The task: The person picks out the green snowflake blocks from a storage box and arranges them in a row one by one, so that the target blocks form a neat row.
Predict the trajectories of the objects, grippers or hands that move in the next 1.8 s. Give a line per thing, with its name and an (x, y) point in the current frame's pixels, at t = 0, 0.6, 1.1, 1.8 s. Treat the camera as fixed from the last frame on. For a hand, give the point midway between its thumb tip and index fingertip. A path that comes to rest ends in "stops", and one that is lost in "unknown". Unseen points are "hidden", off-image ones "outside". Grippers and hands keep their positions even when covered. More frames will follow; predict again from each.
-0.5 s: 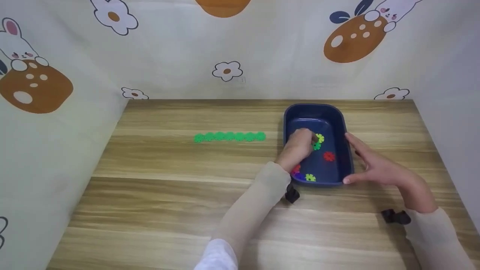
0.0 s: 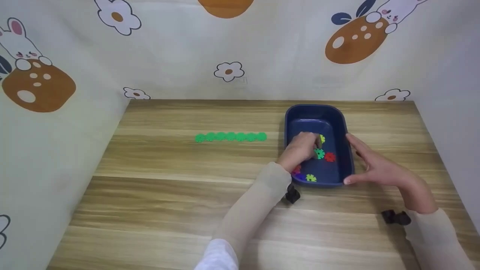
green snowflake block: (319, 154) (331, 152) (302, 128) (210, 121)
left hand: (313, 154) (327, 151) (296, 128) (203, 122)

